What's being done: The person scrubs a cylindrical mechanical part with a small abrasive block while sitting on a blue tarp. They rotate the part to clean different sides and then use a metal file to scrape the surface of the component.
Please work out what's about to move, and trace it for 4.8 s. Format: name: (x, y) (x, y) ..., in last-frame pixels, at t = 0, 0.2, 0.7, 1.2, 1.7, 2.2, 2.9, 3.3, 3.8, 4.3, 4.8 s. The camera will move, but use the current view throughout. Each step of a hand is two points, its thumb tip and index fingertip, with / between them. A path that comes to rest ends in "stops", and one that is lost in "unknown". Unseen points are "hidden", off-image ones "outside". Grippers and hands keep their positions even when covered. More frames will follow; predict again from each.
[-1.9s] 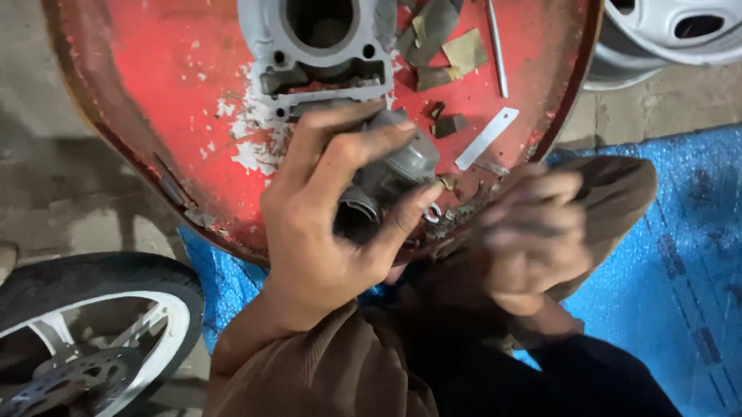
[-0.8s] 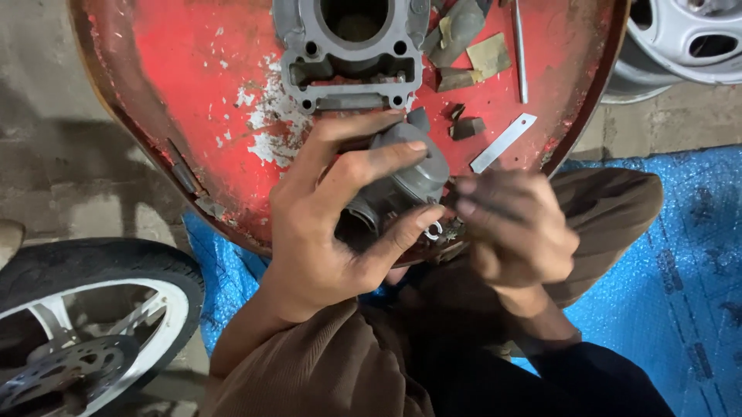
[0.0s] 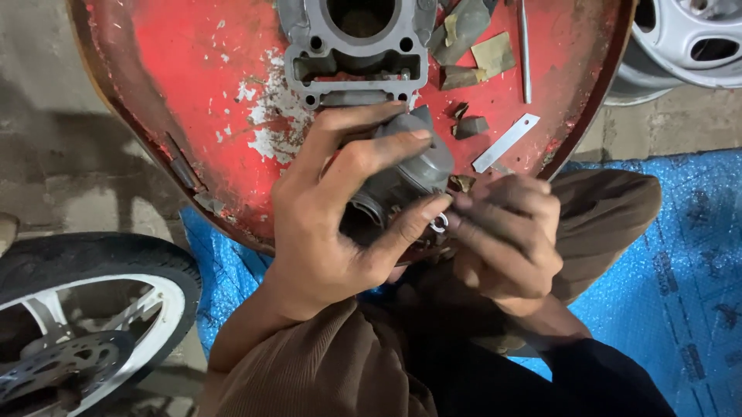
grey metal carburetor: (394, 183) (388, 177) (348, 167) (327, 182) (327, 184) (327, 184) (332, 186) (332, 183) (333, 184) (334, 187) (335, 181)
small dark sandpaper piece: (455, 205) (455, 210) (446, 183) (413, 188) (393, 185) hidden hidden hidden hidden (396, 189) (396, 190)
left hand: (443, 201)/(422, 142) (435, 193)/(411, 130) (383, 185)/(325, 116) (301, 168)/(300, 126) (298, 158)/(312, 122) (298, 159)/(308, 125) (306, 161)/(313, 127) stops
right hand: (444, 239)/(448, 216) (459, 223)/(464, 217) (450, 191)/(460, 182) (421, 199)/(425, 189) (395, 212)/(391, 204) (399, 210)/(392, 198) (394, 225)/(390, 208) (398, 234)/(390, 207) (398, 247)/(391, 216) (402, 226)/(396, 204) (399, 218)/(391, 206)

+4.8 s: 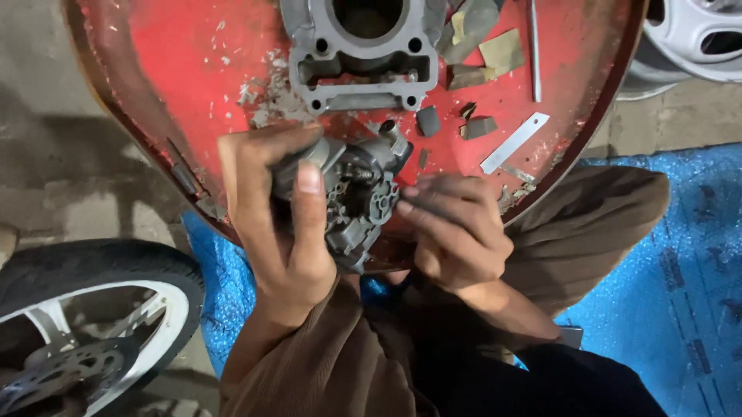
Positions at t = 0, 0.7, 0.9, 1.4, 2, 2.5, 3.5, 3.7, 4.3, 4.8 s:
small dark sandpaper piece: (402, 196) (401, 195) (401, 192) (400, 186) (399, 179) (394, 194) (417, 199) (413, 201) (401, 186) (404, 188)
left hand: (314, 171)/(315, 134) (313, 171)/(315, 134) (311, 170)/(313, 134) (311, 173)/(313, 136) (315, 174)/(313, 136) (310, 172)/(311, 136) (303, 173)/(307, 136) (309, 173)/(311, 139) (316, 173)/(318, 136) (334, 179)/(331, 143)
right hand: (406, 224)/(398, 213) (408, 233)/(398, 213) (397, 239)/(393, 220) (412, 219)/(400, 206) (413, 205)/(401, 194) (406, 213)/(398, 196) (432, 204)/(434, 194) (433, 213)/(430, 190) (396, 202)/(421, 196) (402, 203)/(427, 199)

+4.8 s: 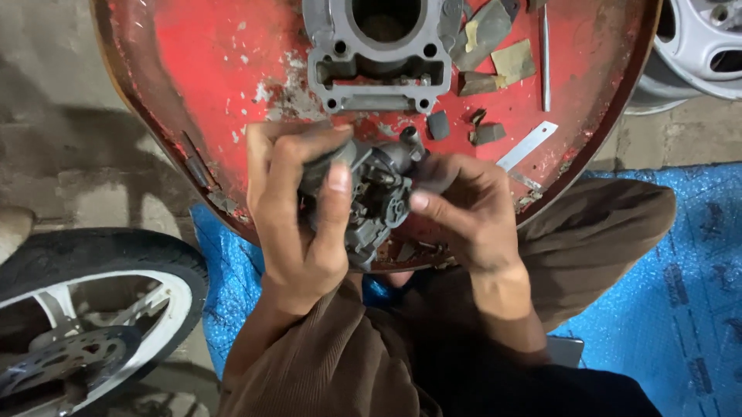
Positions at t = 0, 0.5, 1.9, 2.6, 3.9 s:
left hand: (351, 173)/(349, 138) (364, 183)/(362, 147) (361, 183)/(361, 147) stops
right hand: (413, 202)/(438, 199) (421, 194)/(441, 189) (420, 197)/(423, 192) (423, 198)/(420, 178) (418, 185)/(420, 184)

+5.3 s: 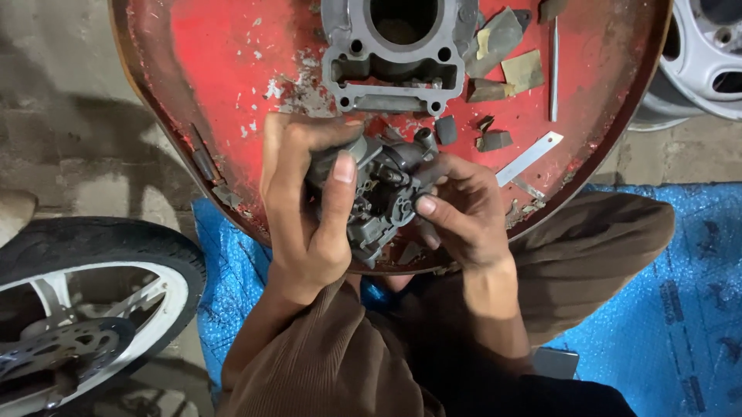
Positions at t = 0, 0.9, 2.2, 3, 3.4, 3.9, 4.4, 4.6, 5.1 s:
small dark sandpaper piece: (422, 195) (440, 194) (424, 177) stops
right hand: (424, 202)/(424, 185) (449, 190)/(451, 179) (405, 202)/(424, 184) (406, 208)/(426, 187) (404, 211)/(425, 184) (405, 214)/(430, 185) (407, 220)/(429, 186) (403, 211)/(430, 183) (408, 217)/(429, 187)

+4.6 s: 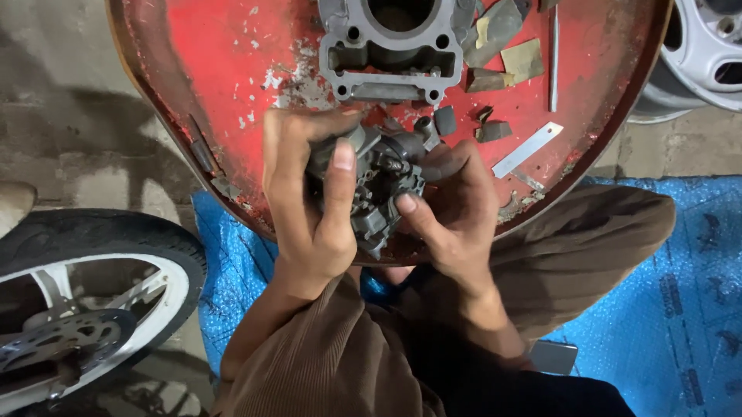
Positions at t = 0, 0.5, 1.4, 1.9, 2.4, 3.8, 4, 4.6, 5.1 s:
grey metal carburetor: (369, 180) (365, 183) (364, 178) (369, 176) (369, 174) (355, 175) (346, 176) (342, 179) (350, 191)
small dark sandpaper piece: (427, 171) (422, 173) (430, 193) (419, 188) hidden (457, 165) (461, 165) (458, 171) (459, 180)
left hand: (348, 154)/(355, 123) (340, 154)/(347, 124) (327, 145)/(338, 126) (332, 142)/(342, 123) (336, 141)/(343, 121) (310, 141)/(325, 125) (295, 145)/(320, 118) (294, 178)/(323, 129) (355, 241)/(333, 140)
right hand: (404, 205)/(431, 177) (409, 211)/(430, 181) (433, 210)/(442, 179) (424, 194)/(429, 190) (429, 196)/(422, 193) (460, 170)/(464, 165) (461, 168)/(462, 164) (468, 171)/(468, 164) (467, 183)/(465, 172)

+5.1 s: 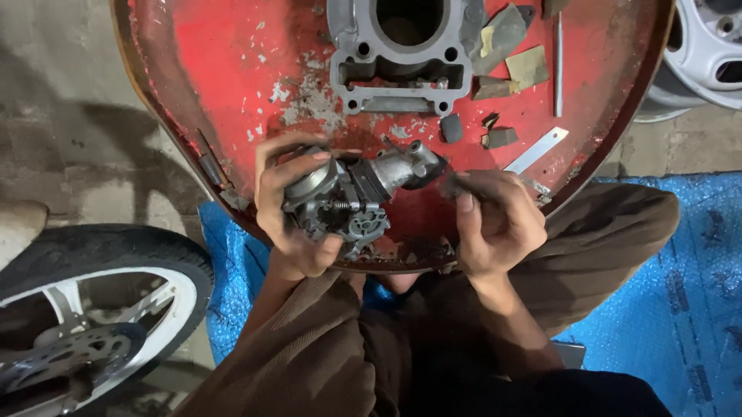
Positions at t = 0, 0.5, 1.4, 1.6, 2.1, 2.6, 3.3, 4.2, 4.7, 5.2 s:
small dark sandpaper piece: (454, 185) (429, 161) (431, 162) (426, 148) (429, 152) (432, 158) (431, 155) (429, 158) (469, 170) (462, 166)
left hand: (350, 247)/(330, 150) (311, 236)/(331, 152) (313, 221)/(336, 165) (321, 223)/(338, 165) (317, 214)/(338, 164) (316, 217)/(337, 165) (316, 217)/(336, 165) (344, 255)/(352, 196) (330, 237)/(342, 177) (324, 229)/(337, 167)
right hand: (462, 189)/(461, 178) (434, 163)/(439, 157) (425, 165)/(437, 159) (422, 153)/(436, 160) (422, 158)/(439, 159) (424, 163)/(440, 165) (423, 161)/(436, 165) (428, 166)/(425, 162) (478, 167)/(476, 170) (476, 169)/(478, 161)

